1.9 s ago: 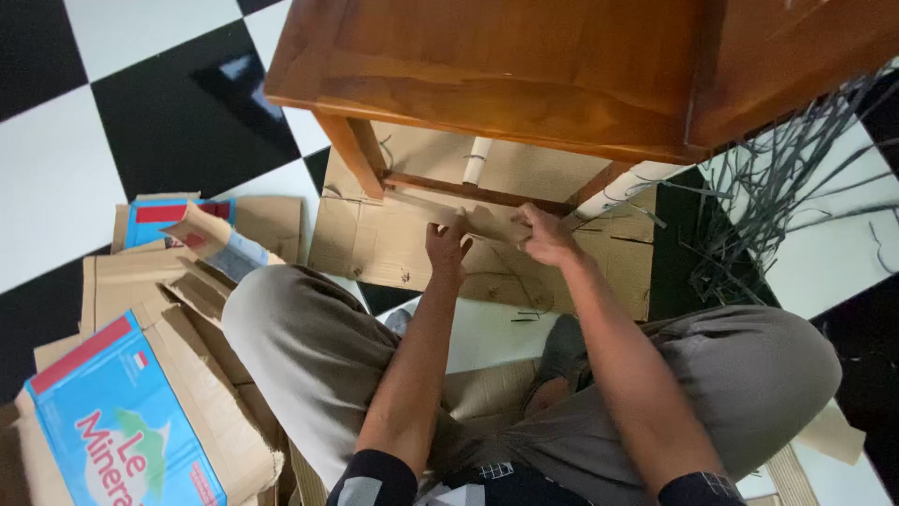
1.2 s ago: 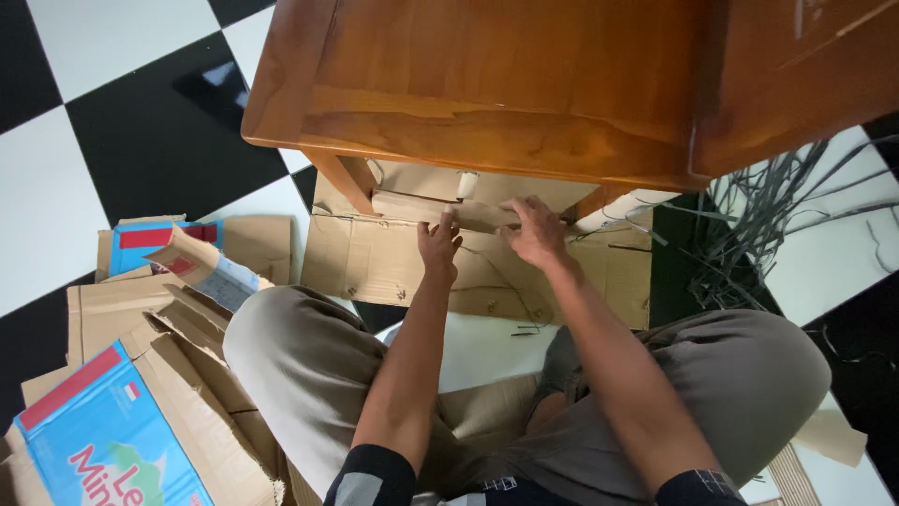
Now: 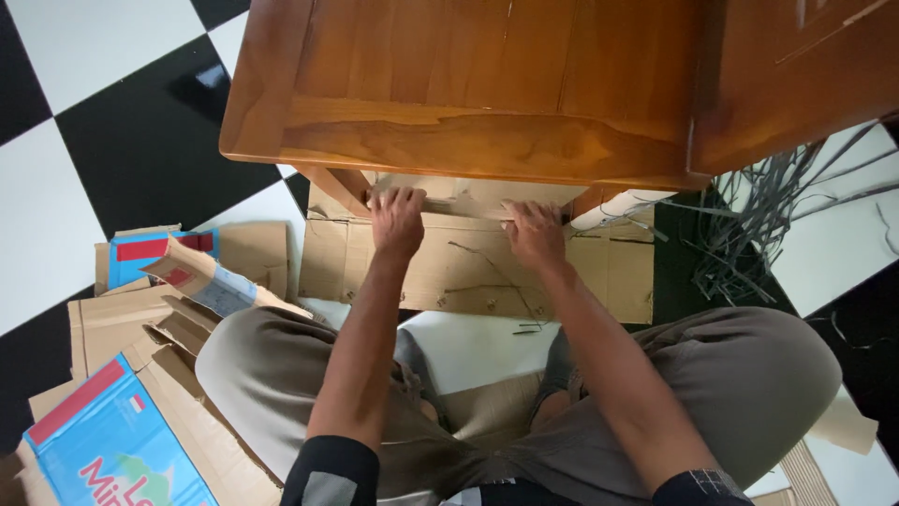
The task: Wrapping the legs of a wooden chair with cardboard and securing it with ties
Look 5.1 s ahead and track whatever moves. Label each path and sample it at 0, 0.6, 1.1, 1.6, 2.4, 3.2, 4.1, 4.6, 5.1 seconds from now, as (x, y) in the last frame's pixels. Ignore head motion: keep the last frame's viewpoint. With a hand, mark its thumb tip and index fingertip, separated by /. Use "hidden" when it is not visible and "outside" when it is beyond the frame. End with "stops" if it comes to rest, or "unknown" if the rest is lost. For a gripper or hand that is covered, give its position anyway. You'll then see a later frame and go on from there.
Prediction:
folded brown cardboard strip: (464, 207) (463, 207) (465, 209) (471, 214) (469, 224) (468, 226) (468, 226) (475, 222) (478, 214)
thin gray tie: (501, 273) (501, 273) (501, 273) (501, 273) (501, 272) (492, 267) (500, 260) (545, 259) (545, 248)
left hand: (414, 212)/(422, 198) (419, 213)/(425, 199) (431, 208)/(421, 207) (454, 230)/(429, 217) (457, 240)/(435, 215) (490, 262)/(490, 257) (499, 255)/(496, 254) (534, 226)/(535, 223) (538, 220)/(547, 207)
right hand: (505, 225)/(508, 207) (506, 229)/(504, 202) (514, 237)/(514, 199) (518, 245)/(521, 200) (498, 290)/(499, 286) (490, 274)/(492, 267) (504, 257)/(505, 256) (547, 263)/(537, 264) (543, 259)/(543, 264)

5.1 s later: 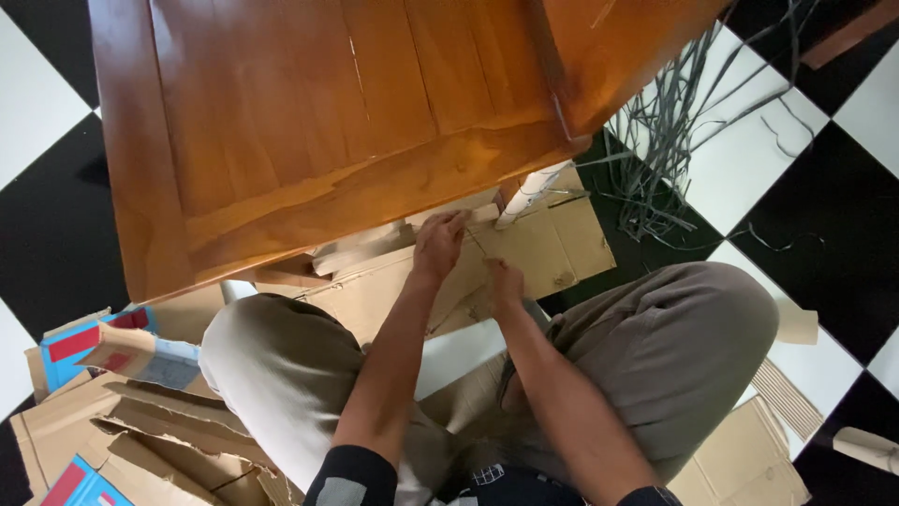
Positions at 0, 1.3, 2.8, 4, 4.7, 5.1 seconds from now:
folded brown cardboard strip: (405, 236) (397, 253) (397, 243) (405, 249) (399, 260) (407, 250)
thin gray tie: (480, 250) (474, 240) (463, 215) (474, 236) (468, 244) (477, 235)
left hand: (462, 228)/(469, 213) (472, 222)/(461, 221) (452, 214)/(454, 209) (471, 220)/(466, 219) (450, 273)/(475, 218) (465, 234)/(472, 207)
right hand: (488, 257)/(491, 261) (481, 227)/(482, 238) (472, 194)/(471, 199) (466, 238)/(471, 236) (465, 244)/(462, 249) (484, 245)/(481, 241)

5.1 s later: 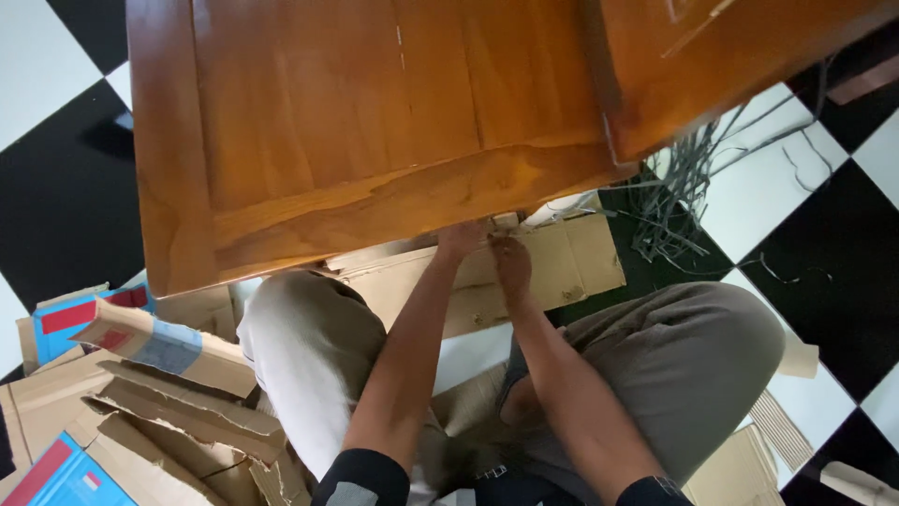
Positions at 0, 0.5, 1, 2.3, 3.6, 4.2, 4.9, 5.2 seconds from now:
left hand: (480, 233)/(488, 206) (490, 214)/(476, 211) (491, 220)/(477, 229) (492, 233)/(488, 228) (493, 234)/(494, 228) (493, 215)/(486, 226) (486, 215)/(476, 217) (483, 213)/(474, 209)

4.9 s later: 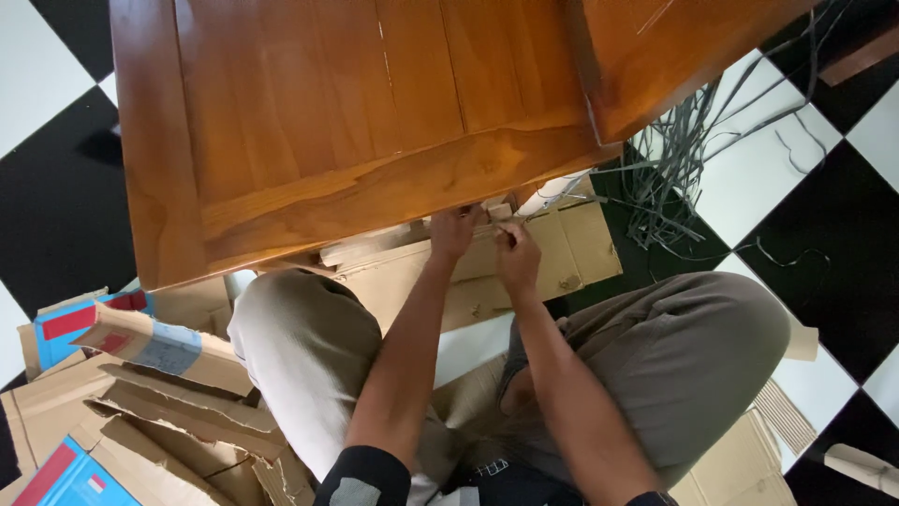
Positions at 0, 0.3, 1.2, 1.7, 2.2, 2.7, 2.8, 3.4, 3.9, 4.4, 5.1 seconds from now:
left hand: (482, 208)/(472, 211) (480, 207)/(470, 203) (461, 194)/(464, 198) (478, 204)/(476, 208) (476, 214)/(474, 201) (486, 222)/(483, 220) stops

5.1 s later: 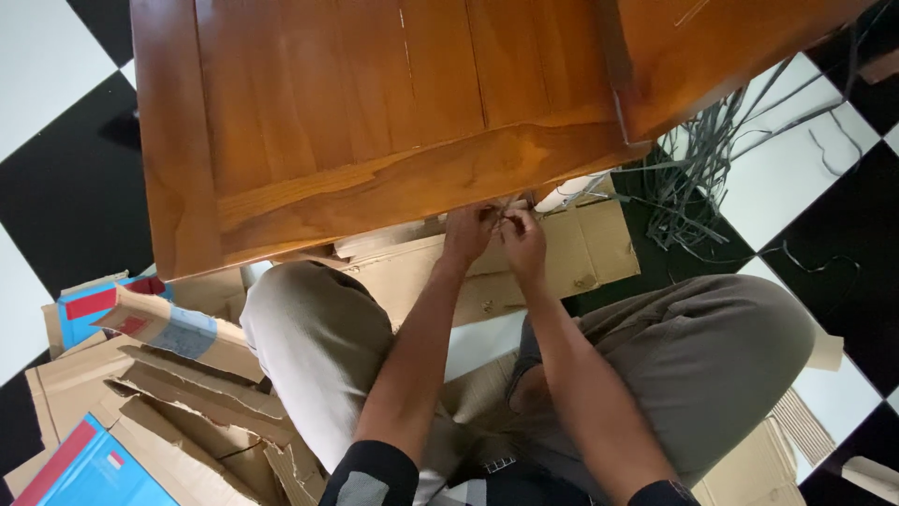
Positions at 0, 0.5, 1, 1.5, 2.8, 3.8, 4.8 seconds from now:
thin gray tie: hidden hidden hidden hidden (488, 275) (465, 267) (478, 272)
left hand: (496, 216)/(495, 212) (499, 218)/(501, 210) (500, 213)/(497, 213) (499, 206)/(488, 215) (464, 263)/(462, 258) (464, 265)/(462, 264) (443, 227)/(443, 221)
right hand: (506, 223)/(505, 216) (506, 219)/(504, 217) (506, 225)/(509, 223) (513, 241)/(514, 238) (493, 294)/(493, 280) (471, 282)/(478, 279) (480, 265)/(480, 271)

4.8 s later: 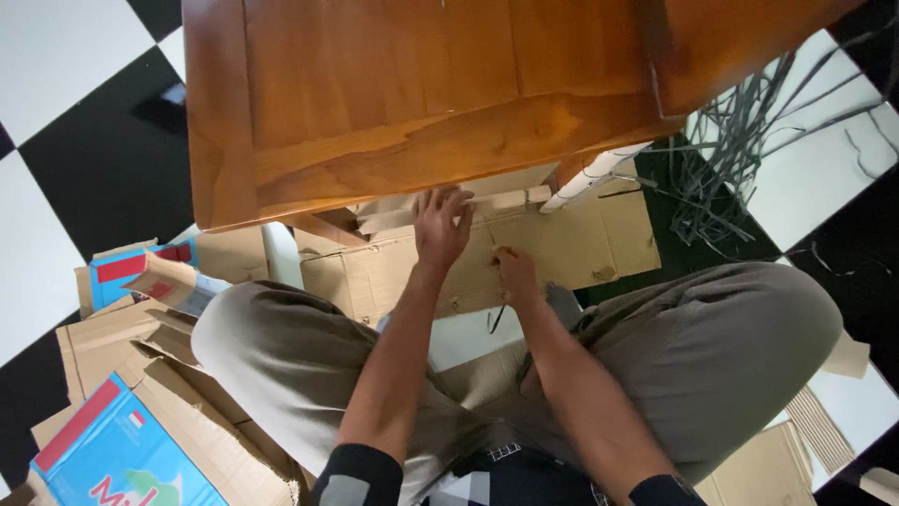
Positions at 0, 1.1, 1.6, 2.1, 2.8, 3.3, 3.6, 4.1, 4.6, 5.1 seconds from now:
folded brown cardboard strip: (454, 208) (468, 205) (451, 201) (447, 200) (441, 200) (449, 202) (448, 203) (474, 206) (457, 204) (451, 202)
thin gray tie: (497, 253) (473, 227) (471, 217) (467, 194) (471, 194) (476, 201) (464, 211) (468, 216) stops
right hand: (498, 248)/(498, 254) (468, 216)/(469, 219) (472, 221)/(470, 224) (475, 189)/(475, 195) (483, 170)/(480, 177) (497, 205)/(496, 203) (478, 208)/(473, 213) (464, 212)/(478, 216) (474, 216)/(470, 227) (476, 223)/(478, 239)

